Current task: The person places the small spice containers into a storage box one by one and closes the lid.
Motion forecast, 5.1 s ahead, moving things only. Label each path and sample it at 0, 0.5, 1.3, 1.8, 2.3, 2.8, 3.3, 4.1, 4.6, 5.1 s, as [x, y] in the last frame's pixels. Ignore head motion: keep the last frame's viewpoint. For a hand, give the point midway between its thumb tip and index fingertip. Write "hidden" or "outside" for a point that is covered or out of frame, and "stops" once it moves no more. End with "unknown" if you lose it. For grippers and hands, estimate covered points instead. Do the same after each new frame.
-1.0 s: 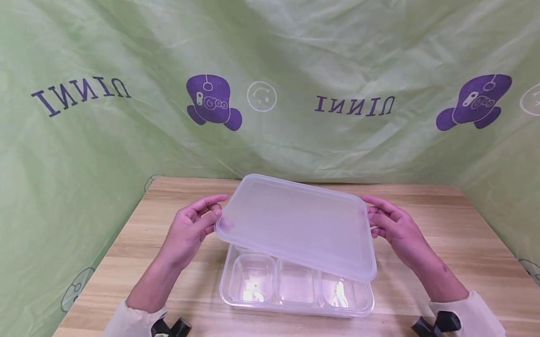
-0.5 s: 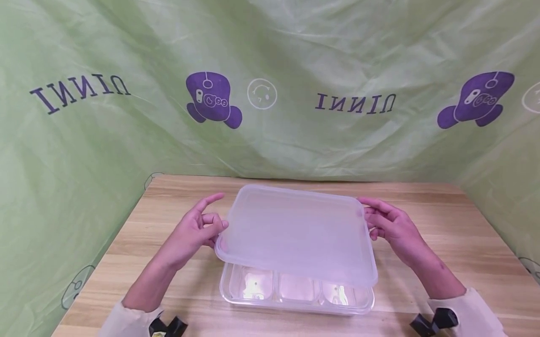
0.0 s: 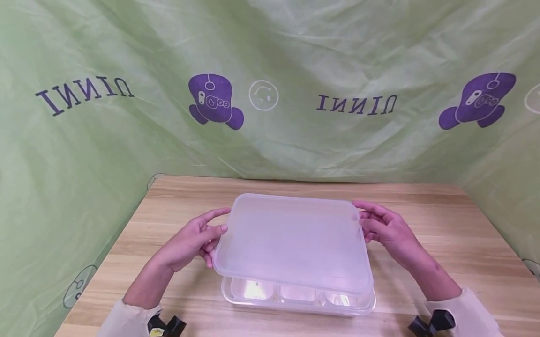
translucent plastic box lid: [294, 240] [293, 243] [298, 256] stops
left hand: [227, 220] [227, 237] [229, 247] [229, 247] [231, 241] [235, 230] [242, 219] [241, 217] [244, 215] [243, 223]
right hand: [357, 215] [355, 216] [357, 226] [356, 225] [355, 224] [350, 219] [346, 216] [346, 218] [346, 219] [352, 228]

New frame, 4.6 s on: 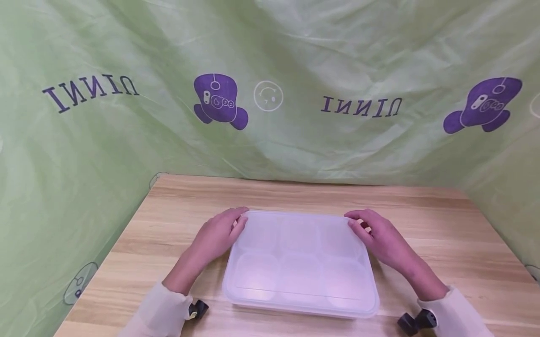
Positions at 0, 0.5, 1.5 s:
left hand: [247, 215] [246, 224] [259, 257]
right hand: [348, 221] [355, 231] [350, 267]

